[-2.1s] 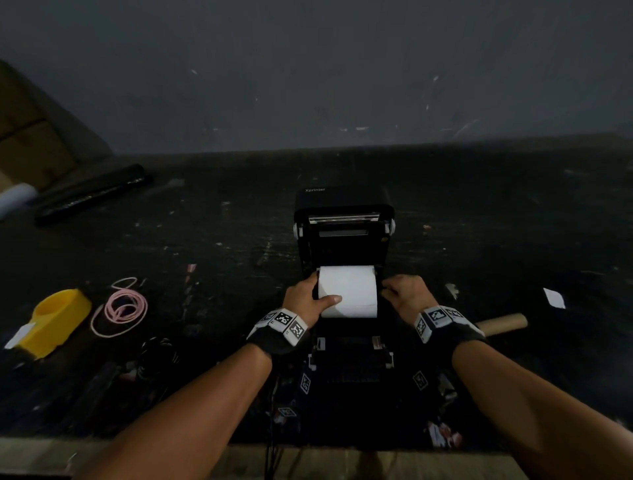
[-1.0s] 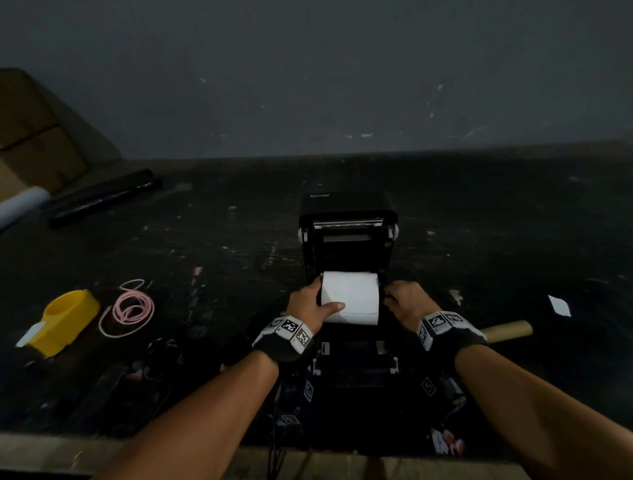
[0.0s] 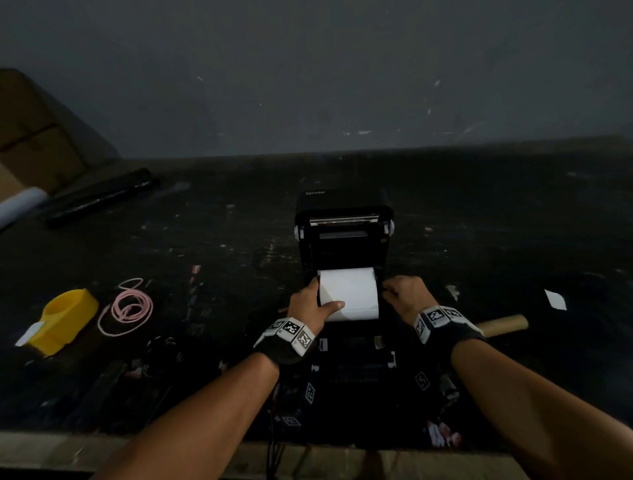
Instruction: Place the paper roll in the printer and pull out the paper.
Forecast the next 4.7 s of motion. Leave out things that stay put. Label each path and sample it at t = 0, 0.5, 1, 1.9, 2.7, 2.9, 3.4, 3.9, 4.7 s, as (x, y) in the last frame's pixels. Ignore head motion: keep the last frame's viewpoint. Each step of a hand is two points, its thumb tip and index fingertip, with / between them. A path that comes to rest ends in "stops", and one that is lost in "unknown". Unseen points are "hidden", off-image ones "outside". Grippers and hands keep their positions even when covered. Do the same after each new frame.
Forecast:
left hand: (343, 300)/(325, 276) (343, 297)/(325, 272) (342, 306)/(323, 279) (339, 311)/(323, 282) (341, 315)/(320, 286) (338, 314)/(319, 287) (333, 316)/(318, 284) (327, 323)/(316, 303) (328, 329)/(314, 286)
right hand: (385, 292)/(383, 290) (385, 293)/(385, 295) (385, 296)/(383, 296) (385, 291)/(379, 294) (368, 309)/(377, 309) (369, 308)/(377, 312) (370, 315)/(378, 310) (372, 326)/(375, 331) (372, 330)/(378, 339)

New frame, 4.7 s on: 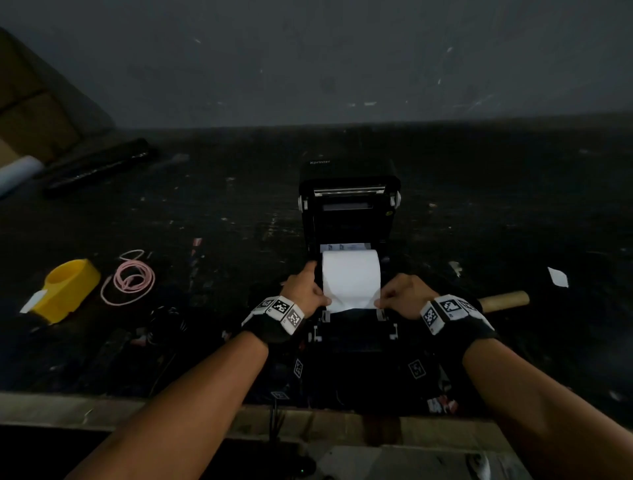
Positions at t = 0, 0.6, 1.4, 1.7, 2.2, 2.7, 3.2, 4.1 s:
left hand: (331, 301)/(317, 259) (332, 305)/(317, 262) (330, 307)/(319, 274) (332, 309)/(321, 273) (329, 310)/(320, 276) (327, 308)/(319, 277) (327, 298)/(324, 256) (340, 322)/(340, 320)
right hand: (375, 303)/(380, 311) (375, 305)/(382, 311) (373, 304)/(382, 302) (374, 303)/(384, 301) (371, 306)/(383, 303) (370, 309)/(372, 305) (366, 326)/(367, 324) (373, 327)/(374, 328)

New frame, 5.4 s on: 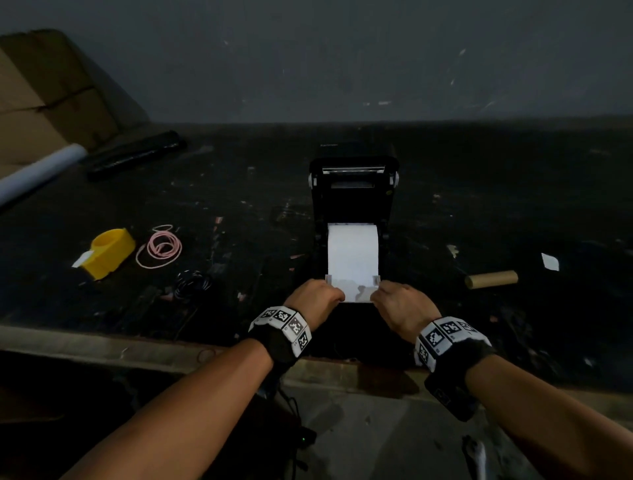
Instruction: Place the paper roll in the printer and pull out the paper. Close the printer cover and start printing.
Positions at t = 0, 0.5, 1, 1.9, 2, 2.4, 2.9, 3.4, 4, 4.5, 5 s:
white paper roll: (353, 257) (323, 288) (303, 307) (291, 326) stops
black printer cover: (353, 178) (353, 178) (353, 178) (356, 178) (356, 177) (355, 176) (357, 185) (357, 232) (354, 249) stops
left hand: (335, 297)/(340, 297) (335, 314)/(341, 310) (331, 326)/(338, 321) (326, 176)/(319, 156) (325, 153)/(313, 133) (330, 145)/(320, 141) (330, 177)/(317, 159) (331, 257)/(318, 229) (333, 281)/(310, 250) (341, 283)/(311, 243) (342, 286)/(308, 243)
right hand: (377, 303)/(372, 302) (378, 320)/(379, 321) (377, 333)/(377, 333) (384, 212)/(388, 211) (390, 175)/(395, 169) (381, 146)/(386, 137) (381, 175)/(389, 160) (381, 267)/(389, 235) (379, 295)/(397, 254) (372, 286)/(402, 248) (372, 287)/(402, 247)

